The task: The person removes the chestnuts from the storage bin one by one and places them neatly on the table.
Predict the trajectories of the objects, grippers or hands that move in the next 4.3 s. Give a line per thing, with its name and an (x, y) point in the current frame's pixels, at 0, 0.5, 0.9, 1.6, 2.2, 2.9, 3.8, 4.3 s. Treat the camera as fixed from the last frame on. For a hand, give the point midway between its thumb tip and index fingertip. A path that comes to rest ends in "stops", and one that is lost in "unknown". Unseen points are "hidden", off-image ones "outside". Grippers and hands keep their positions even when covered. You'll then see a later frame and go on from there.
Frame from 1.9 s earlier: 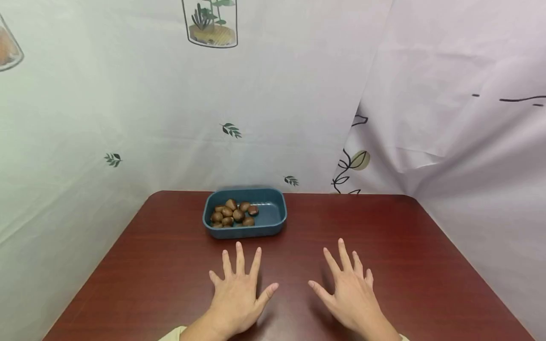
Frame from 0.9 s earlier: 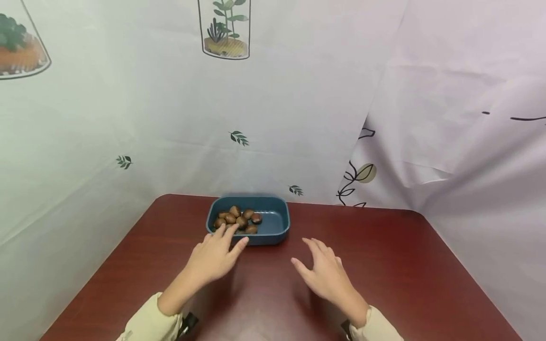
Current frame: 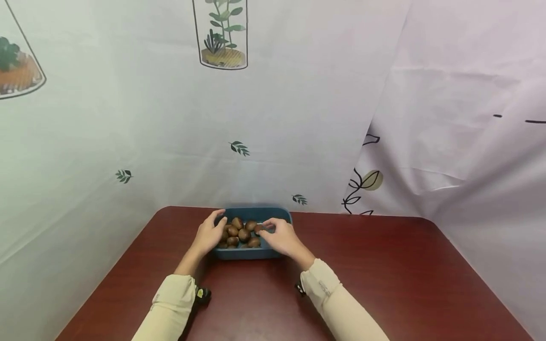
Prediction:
brown chestnut: (254, 242) (252, 243) (253, 243) (251, 243) (259, 244) (288, 262) (307, 265) (308, 264)
right hand: (256, 231) (244, 243) (243, 246) (245, 245) (254, 241) (284, 259) (304, 263) (307, 262)

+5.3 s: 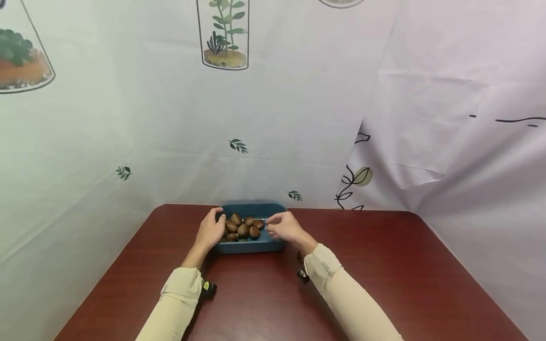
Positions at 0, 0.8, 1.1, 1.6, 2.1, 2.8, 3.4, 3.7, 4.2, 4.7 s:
brown chestnut: (254, 232) (254, 233) (253, 234) (253, 235) (262, 227) (306, 240) (319, 251) stops
right hand: (261, 229) (248, 232) (245, 234) (246, 240) (256, 228) (302, 240) (317, 252) (317, 254) (317, 253) (318, 247)

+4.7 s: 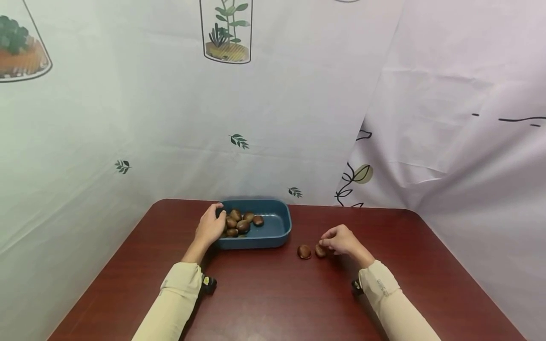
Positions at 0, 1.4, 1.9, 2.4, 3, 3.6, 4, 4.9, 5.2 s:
brown chestnut: (243, 226) (243, 226) (245, 226) (245, 227) (244, 227) (253, 218) (281, 225) (336, 240) (339, 248)
right hand: (318, 245) (245, 228) (239, 226) (237, 230) (235, 229) (248, 221) (275, 229) (331, 242) (335, 249)

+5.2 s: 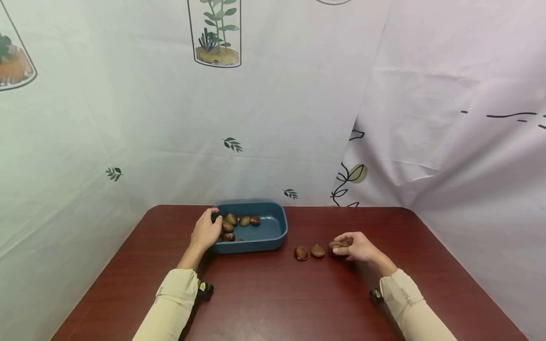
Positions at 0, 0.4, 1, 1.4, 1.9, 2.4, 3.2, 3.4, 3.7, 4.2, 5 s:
brown chestnut: hidden hidden hidden hidden hidden hidden hidden hidden (238, 238) (238, 235) (280, 228)
right hand: (331, 249) (328, 252) (327, 251) (328, 250) (321, 234) (262, 225) (229, 237) (227, 238) (229, 241) (228, 241) (273, 227)

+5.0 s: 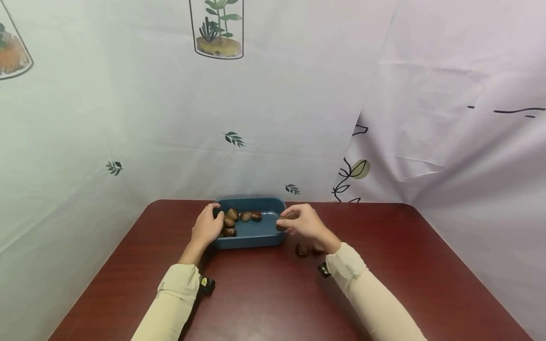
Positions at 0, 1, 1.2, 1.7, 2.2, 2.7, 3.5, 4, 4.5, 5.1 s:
brown chestnut: (282, 224) (350, 242) (352, 244) (350, 248) stops
right hand: (275, 223) (347, 240) (349, 242) (347, 247) (347, 248) (351, 242) (289, 226) (253, 227) (225, 232) (220, 239)

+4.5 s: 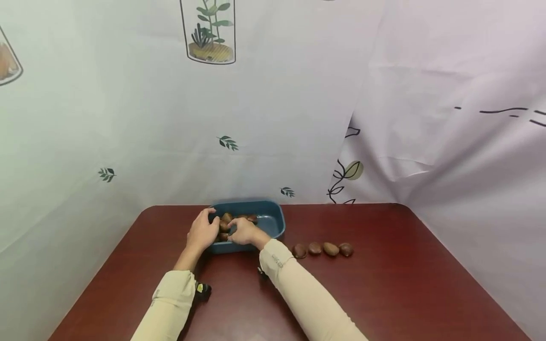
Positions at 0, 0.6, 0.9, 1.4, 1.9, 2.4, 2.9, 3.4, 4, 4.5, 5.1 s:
brown chestnut: (224, 237) (224, 234) (228, 234) (232, 225) (255, 235) (285, 261) (300, 271) (302, 267) (302, 265) (302, 264) hidden
right hand: (220, 235) (215, 243) (217, 238) (225, 226) (245, 240) (276, 267) (294, 276) (295, 271) (297, 267) (287, 251) (245, 232)

